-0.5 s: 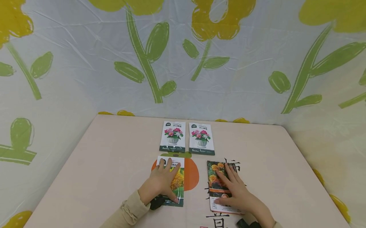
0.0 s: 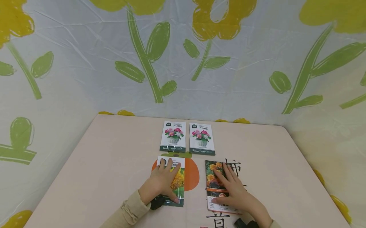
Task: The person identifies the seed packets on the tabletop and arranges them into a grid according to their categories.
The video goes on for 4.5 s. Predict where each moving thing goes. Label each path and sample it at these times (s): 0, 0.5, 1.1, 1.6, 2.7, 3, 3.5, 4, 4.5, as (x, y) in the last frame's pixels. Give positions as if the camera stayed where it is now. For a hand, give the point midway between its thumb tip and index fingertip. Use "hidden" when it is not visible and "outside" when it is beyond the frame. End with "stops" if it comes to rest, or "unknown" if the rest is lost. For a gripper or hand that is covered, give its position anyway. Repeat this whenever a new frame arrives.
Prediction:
orange marigold seed packet: (222, 186) (217, 185) (213, 184) (210, 183) (206, 183) (205, 183) (205, 182) (204, 182) hidden
right hand: (218, 184) (214, 183) (211, 182) (208, 181) unknown

